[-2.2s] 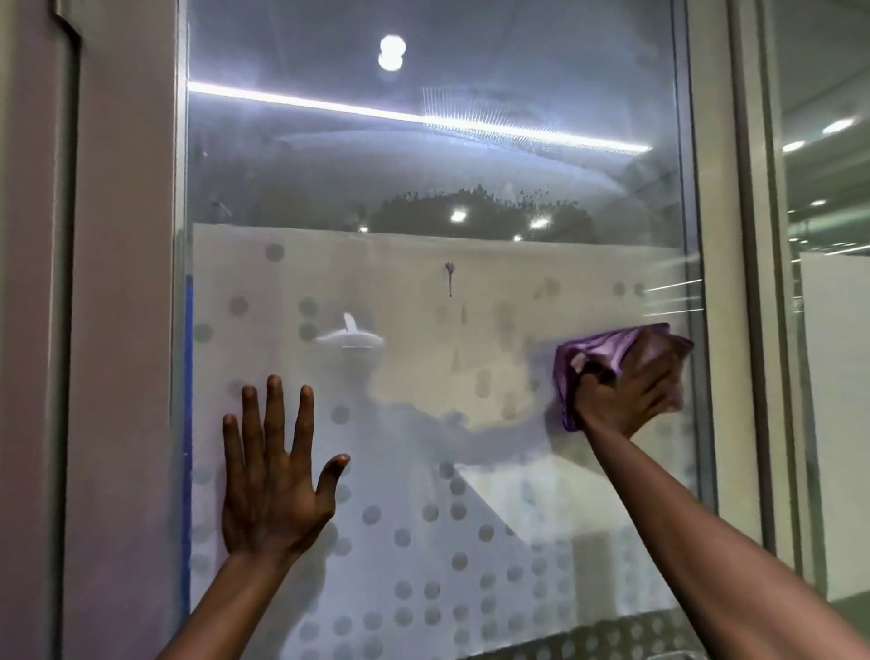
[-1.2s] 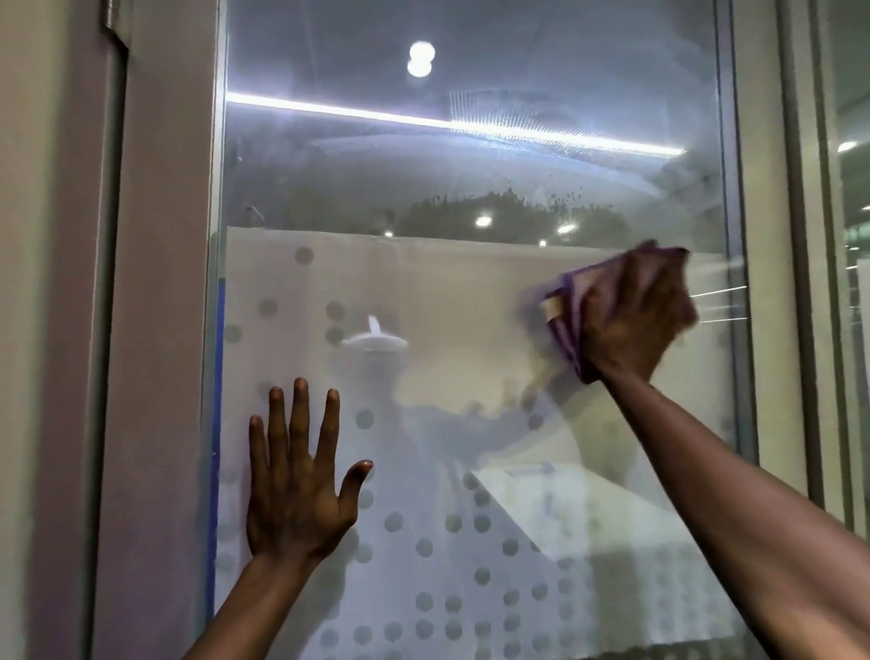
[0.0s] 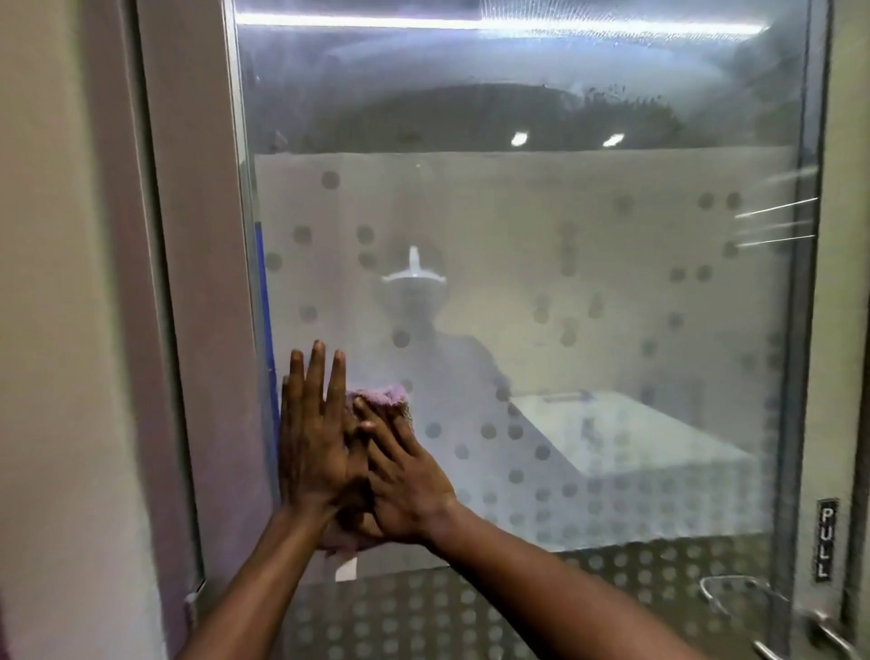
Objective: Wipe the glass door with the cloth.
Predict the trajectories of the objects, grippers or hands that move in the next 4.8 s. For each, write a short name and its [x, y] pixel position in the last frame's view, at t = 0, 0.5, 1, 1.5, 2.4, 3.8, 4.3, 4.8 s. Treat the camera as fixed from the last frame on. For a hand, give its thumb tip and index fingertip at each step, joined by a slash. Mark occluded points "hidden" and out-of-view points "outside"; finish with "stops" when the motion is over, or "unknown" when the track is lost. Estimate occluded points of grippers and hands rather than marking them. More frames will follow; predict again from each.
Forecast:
purple cleaning cloth: [367, 465] [372, 273] [360, 398] [388, 541] [445, 453] [513, 357] [728, 374] [671, 224]
left hand: [359, 409]/[334, 351] [338, 366]/[298, 317] [338, 386]/[283, 342] [382, 404]/[330, 347] [392, 421]/[363, 358] [427, 383]/[406, 317] [438, 371]/[411, 301] [437, 369]/[410, 300]
right hand: [345, 490]/[337, 423] [350, 303]/[340, 235] [314, 427]/[324, 367] [373, 564]/[362, 508] [443, 483]/[415, 428] [492, 376]/[486, 320] [704, 353]/[766, 345] [642, 214]/[703, 179]

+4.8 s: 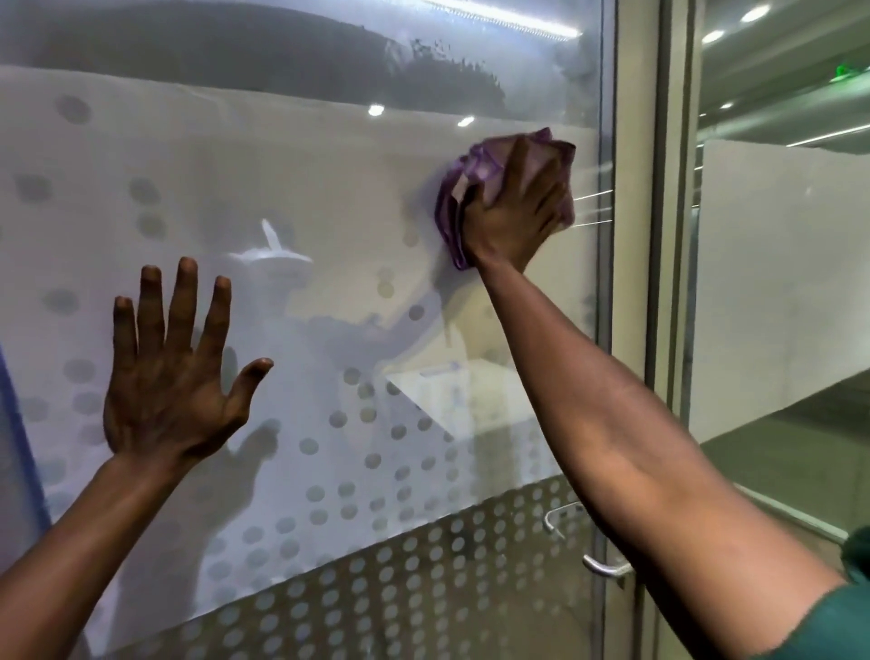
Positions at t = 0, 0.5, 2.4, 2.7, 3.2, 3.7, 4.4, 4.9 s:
purple cleaning cloth: [503, 193] [558, 435] [383, 537] [311, 575] [195, 527] [116, 386] [271, 237] [176, 259]
left hand: [263, 358]/[217, 276] [269, 357]/[220, 275] [237, 394]/[170, 327] [167, 497]/[89, 452] [117, 524]/[48, 469] [60, 512]/[4, 457] [117, 521]/[60, 455] [116, 524]/[82, 458]
right hand: [477, 182]/[527, 150] [525, 437]/[582, 409] [375, 526]/[422, 494] [264, 608]/[288, 532] [183, 567]/[134, 513] [62, 423]/[45, 340] [211, 249]/[244, 176] [156, 306]/[93, 221]

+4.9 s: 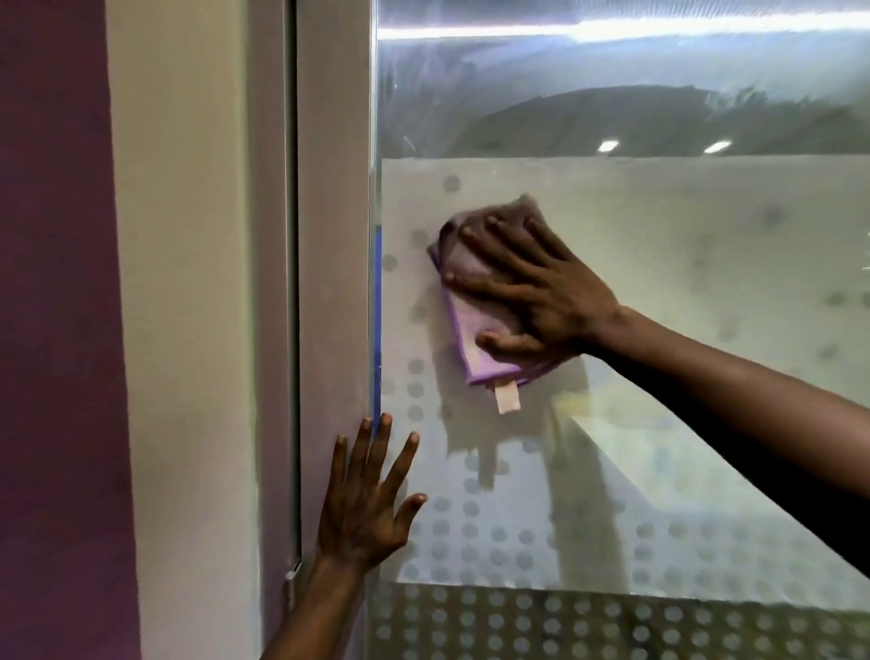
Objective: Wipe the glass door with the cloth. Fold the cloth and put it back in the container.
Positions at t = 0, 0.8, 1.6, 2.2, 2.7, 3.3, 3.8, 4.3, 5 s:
purple cleaning cloth: [503, 293] [735, 297] [551, 588] outside outside outside hidden hidden hidden
left hand: [420, 486]/[407, 429] [418, 486]/[404, 428] [495, 530]/[468, 461] outside outside outside outside unknown
right hand: [481, 327]/[459, 263] [690, 298]/[740, 242] [552, 573]/[530, 529] unknown

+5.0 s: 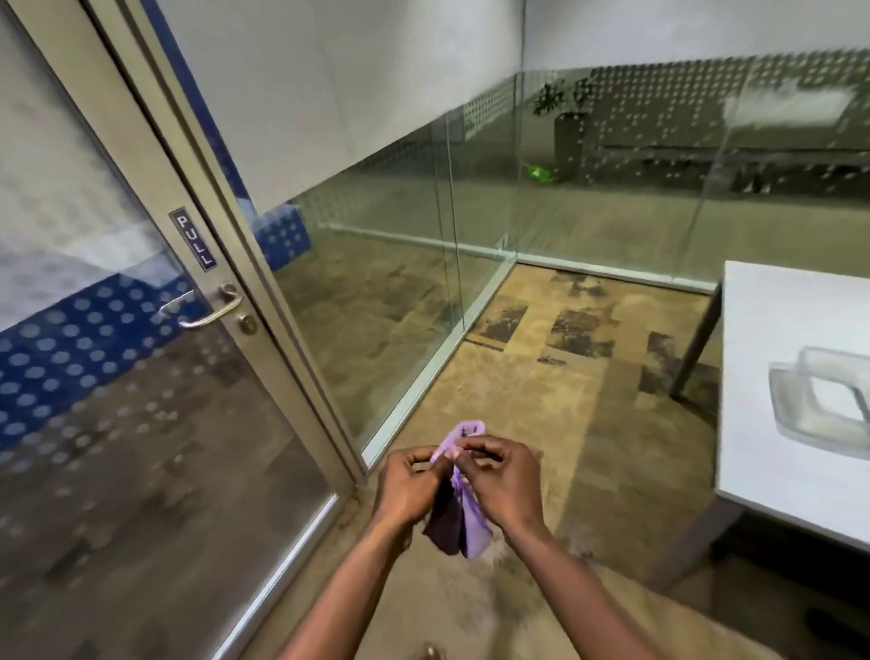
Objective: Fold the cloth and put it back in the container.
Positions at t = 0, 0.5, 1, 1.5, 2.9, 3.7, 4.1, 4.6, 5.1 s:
purple cleaning cloth: [459, 497] [529, 458] [542, 399] [587, 387] [817, 386] [835, 319] [851, 332] outside [868, 366]
left hand: [457, 449]/[460, 467] [530, 423]/[539, 421] [550, 381]/[561, 394] [585, 378]/[609, 351] [807, 377]/[795, 365] [792, 319]/[795, 305] [808, 309]/[817, 297] [850, 343]/[850, 349] [839, 370]/[848, 367]
right hand: [452, 452]/[452, 446] [541, 434]/[532, 426] [552, 381]/[555, 382] [616, 376]/[612, 366] [844, 350]/[824, 348] [863, 347]/[858, 319] outside outside outside/[869, 380]

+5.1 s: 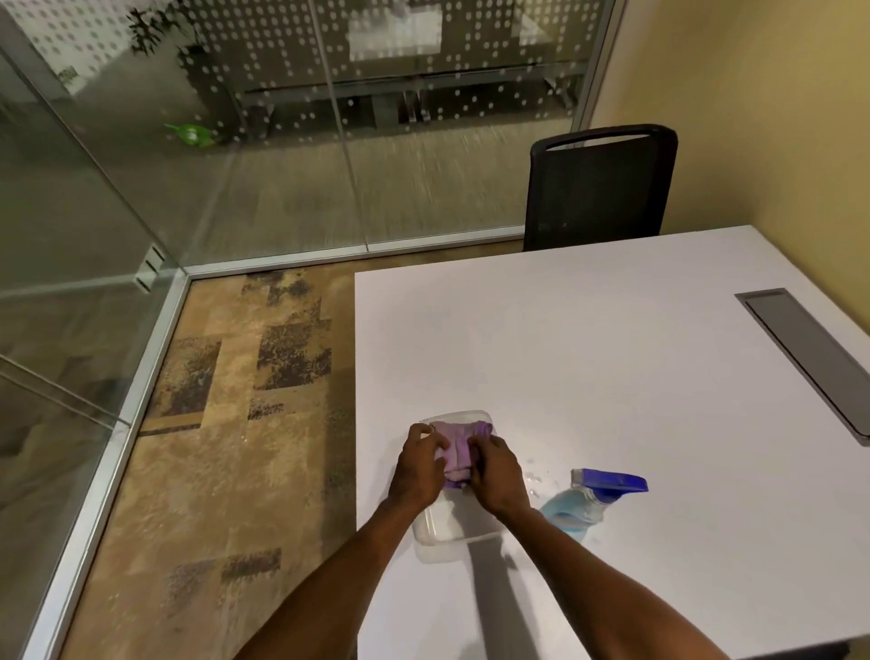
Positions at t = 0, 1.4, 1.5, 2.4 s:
spray bottle with blue trigger: [585, 504] [585, 504] [580, 503] [495, 463]
left hand: [438, 464]/[446, 454] [560, 519]/[549, 482] [582, 522]/[563, 479] [497, 480]/[480, 451]
right hand: [467, 470]/[468, 458] [596, 546]/[619, 530] [588, 536]/[615, 492] [503, 486]/[500, 456]

